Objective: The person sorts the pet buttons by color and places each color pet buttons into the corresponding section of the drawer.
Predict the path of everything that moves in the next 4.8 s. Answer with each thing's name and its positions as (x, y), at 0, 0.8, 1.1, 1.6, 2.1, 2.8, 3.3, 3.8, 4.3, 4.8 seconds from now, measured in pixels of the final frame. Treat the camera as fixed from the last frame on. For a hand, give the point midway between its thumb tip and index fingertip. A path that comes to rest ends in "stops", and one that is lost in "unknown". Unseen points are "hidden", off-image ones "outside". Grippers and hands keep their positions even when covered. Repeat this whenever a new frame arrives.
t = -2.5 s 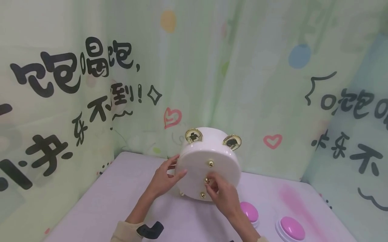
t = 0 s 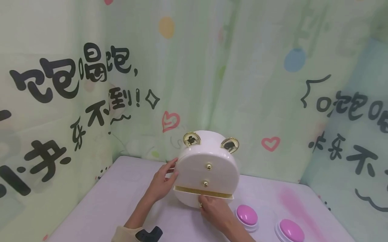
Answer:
white rounded drawer with gold knob: (199, 198) (201, 206) (202, 210) (202, 213) (201, 216) stops
right hand: (207, 202) (208, 216) (207, 226) (205, 233) (202, 238) (210, 216) (222, 206) (239, 197) (248, 199) (248, 203)

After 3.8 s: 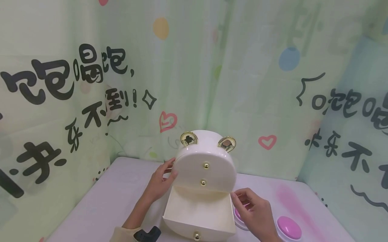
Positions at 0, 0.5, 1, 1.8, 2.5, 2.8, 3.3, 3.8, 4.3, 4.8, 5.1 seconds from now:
pink pet button with white base: (240, 218) (240, 218) (240, 218) (244, 214) (244, 213) (244, 213) (244, 213) (247, 209) (248, 199) (236, 199) (226, 204)
right hand: (236, 195) (245, 197) (245, 201) (244, 212) (245, 214) (246, 216) (246, 217) (249, 212) (251, 204) (240, 206) (230, 211)

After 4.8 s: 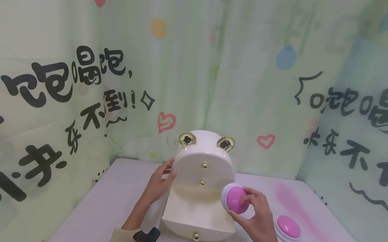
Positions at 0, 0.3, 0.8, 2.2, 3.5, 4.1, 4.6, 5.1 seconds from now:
pink pet button with white base: (235, 199) (225, 204) (216, 208) (193, 212) stops
right hand: (239, 206) (229, 211) (221, 215) (222, 204) (265, 211) (279, 214) (284, 215) (284, 220)

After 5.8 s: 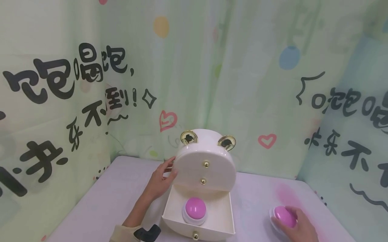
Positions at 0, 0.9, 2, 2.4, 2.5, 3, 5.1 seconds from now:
pink pet button with white base: (283, 218) (265, 208) (229, 207) (222, 210) (221, 211) (210, 217) (210, 217)
right hand: (283, 210) (265, 199) (228, 205) (221, 209) (221, 211) (219, 212) (198, 235)

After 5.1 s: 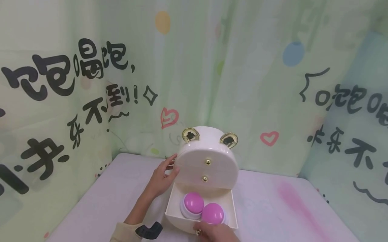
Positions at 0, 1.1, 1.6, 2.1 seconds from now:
white rounded drawer with gold knob: (199, 222) (199, 199) (200, 193) hidden
right hand: (199, 233) (206, 205) (206, 199) unknown

